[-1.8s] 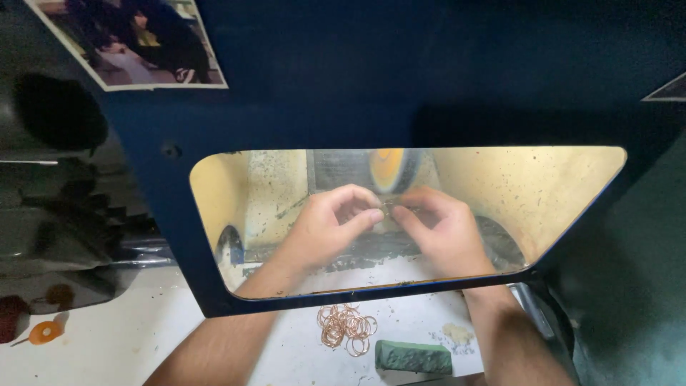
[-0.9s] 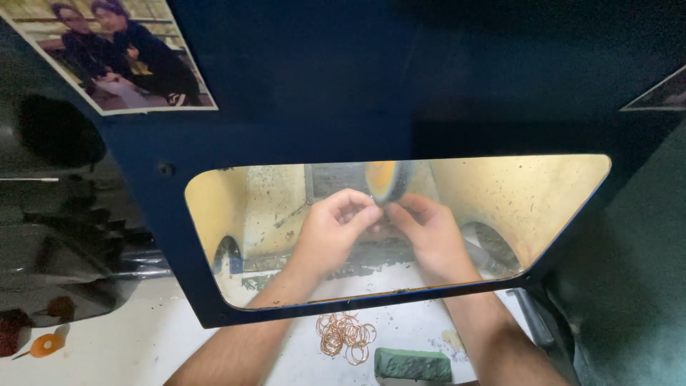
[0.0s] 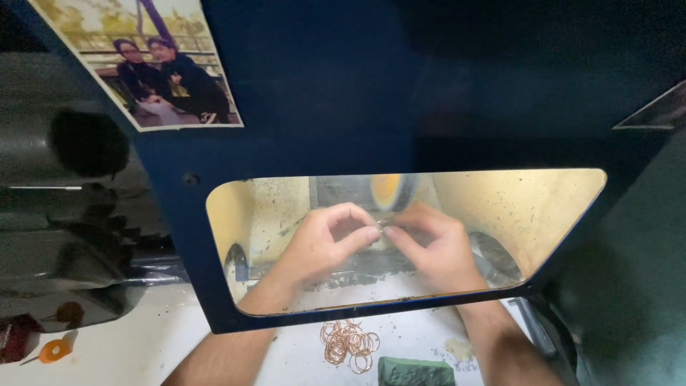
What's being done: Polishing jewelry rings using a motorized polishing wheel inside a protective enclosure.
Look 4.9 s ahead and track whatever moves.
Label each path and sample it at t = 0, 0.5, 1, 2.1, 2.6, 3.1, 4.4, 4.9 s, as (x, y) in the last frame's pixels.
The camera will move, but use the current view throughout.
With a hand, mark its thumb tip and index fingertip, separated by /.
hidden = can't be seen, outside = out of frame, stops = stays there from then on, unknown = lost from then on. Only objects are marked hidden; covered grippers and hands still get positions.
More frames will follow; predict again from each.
small metal ring: (382, 226) (380, 214) (384, 217) (388, 233) (381, 221) (381, 213) (365, 216) (357, 206)
green polishing compound bar: (416, 373) (416, 373) (416, 373) (416, 373) (416, 373) (416, 373) (395, 365) (405, 260)
left hand: (379, 229)/(377, 228) (380, 217)/(382, 221) (383, 223)/(381, 229) (389, 250)/(383, 234) (385, 227)/(378, 226) (382, 219)/(377, 223) (372, 228)/(358, 230) (360, 215)/(351, 222)
right hand: (386, 232)/(387, 224) (388, 216)/(384, 216) (394, 226)/(388, 224) (392, 236)/(390, 230) (377, 222)/(365, 227) (383, 217)/(375, 228) (393, 371)/(396, 339) (399, 246)/(401, 230)

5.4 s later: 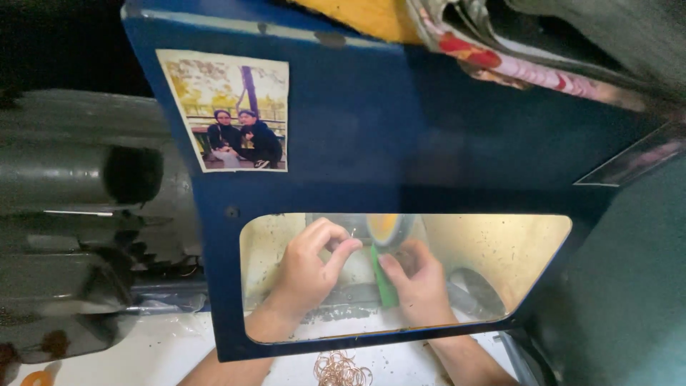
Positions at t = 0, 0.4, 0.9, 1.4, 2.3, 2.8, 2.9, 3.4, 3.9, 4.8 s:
small metal ring: (354, 234) (368, 251) (385, 259) (387, 256) (382, 252) (385, 264) (385, 264) (380, 252) (386, 263) (385, 259)
left hand: (357, 241)/(346, 250) (369, 258)/(361, 266) (390, 269)/(388, 273) (389, 262)/(388, 268) (382, 260)/(382, 264) (384, 278)/(380, 268) (385, 278)/(381, 269) (378, 258)/(380, 263) (386, 274)/(383, 272) (381, 262)/(382, 278)
right hand: (383, 256)/(389, 250) (373, 271)/(374, 252) (391, 257)/(385, 270) (393, 252)/(385, 259) (386, 251)/(379, 260) (386, 261)/(377, 275) (385, 261)/(382, 277) (381, 257)/(373, 266) (387, 263)/(377, 275) (392, 259)/(387, 267)

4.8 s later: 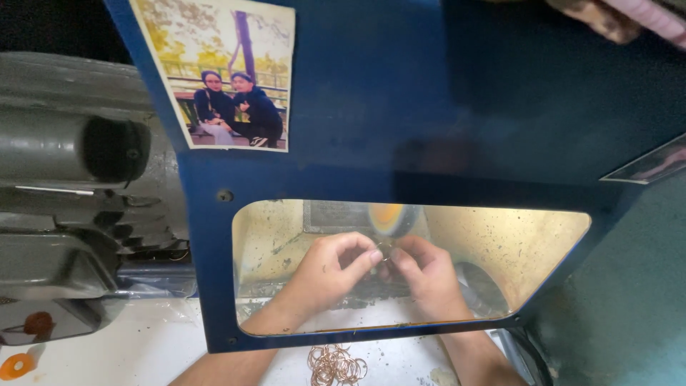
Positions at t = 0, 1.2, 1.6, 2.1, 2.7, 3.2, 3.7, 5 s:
small metal ring: (386, 250) (376, 236) (379, 244) (379, 247) (380, 246) (379, 244) (378, 235) (384, 242)
left hand: (381, 253)/(382, 269) (380, 243)/(377, 244) stops
right hand: (392, 250)/(386, 258) (378, 241)/(375, 247) (382, 246)/(375, 245) (382, 252)/(383, 249) (382, 256)/(382, 250) (386, 251)/(387, 245) (385, 240)/(375, 237) (391, 244)/(379, 242)

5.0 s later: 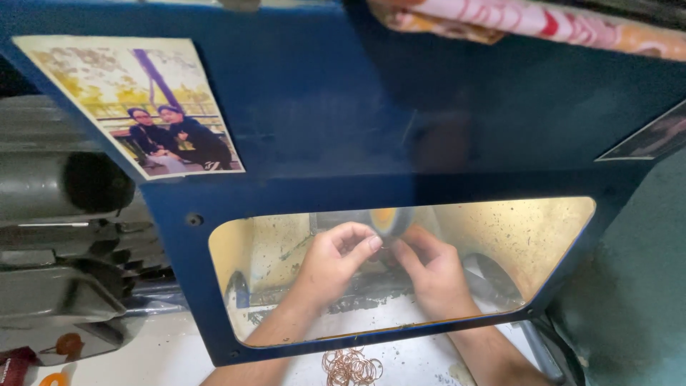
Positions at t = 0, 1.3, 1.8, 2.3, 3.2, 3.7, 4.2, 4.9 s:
left hand: (379, 241)/(380, 244) (376, 241)/(379, 245) (391, 252)/(388, 252) (383, 244)/(386, 249) (374, 247)/(373, 245) (377, 254)/(375, 254) (373, 239)/(379, 245) (374, 243)/(379, 237)
right hand: (393, 241)/(382, 241) (389, 243)/(378, 238) (405, 247)/(397, 244) (401, 238)/(393, 239) (390, 249)/(385, 251) (391, 256)/(386, 255) (388, 239)/(378, 241) (387, 236)/(377, 236)

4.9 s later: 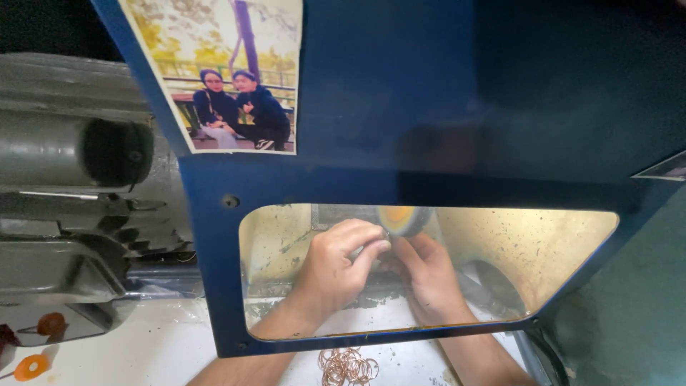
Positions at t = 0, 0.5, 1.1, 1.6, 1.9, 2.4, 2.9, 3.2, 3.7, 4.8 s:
small metal ring: (389, 237) (398, 256) (390, 239) (393, 260) (394, 260) (394, 257) (394, 244) (391, 241) (397, 245) (390, 240)
left hand: (384, 241)/(389, 237) (394, 260)/(394, 256) (386, 240)/(394, 247) (386, 252)/(387, 257) (385, 254)/(388, 257) (386, 252)/(389, 261) (390, 241)/(391, 257) (393, 238)/(397, 250) (389, 245)/(391, 244) (386, 239)/(389, 239)
right hand: (393, 236)/(382, 236) (406, 262)/(404, 257) (398, 244)/(390, 246) (396, 272)/(398, 263) (396, 272)/(397, 263) (393, 267)/(394, 259) (397, 253)/(400, 249) (394, 247)/(400, 243) (400, 249)/(404, 244) (391, 241)/(381, 239)

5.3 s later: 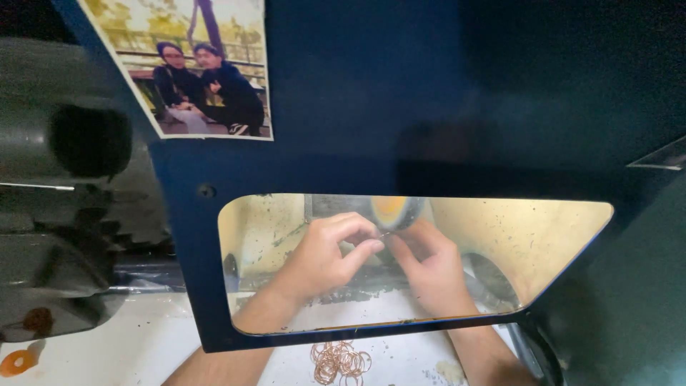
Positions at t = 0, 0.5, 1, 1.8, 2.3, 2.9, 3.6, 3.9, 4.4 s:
small metal ring: (384, 236) (383, 235) (385, 231) (382, 229) (384, 240) (383, 231) (392, 248) (389, 248) (379, 229)
left hand: (378, 241)/(383, 239) (380, 238)/(378, 240) (380, 232)/(380, 228) (379, 231)/(377, 231) (380, 234)/(382, 242) (381, 227)/(390, 237) (386, 243)/(387, 253) (385, 247)/(382, 250) (375, 231)/(378, 237)
right hand: (389, 236)/(383, 227) (386, 234)/(383, 230) (387, 231)/(378, 227) (386, 235)/(378, 230) (386, 248)/(389, 249) (387, 234)/(385, 233) (393, 256)/(394, 253) (395, 255)/(394, 251) (386, 233)/(376, 229)

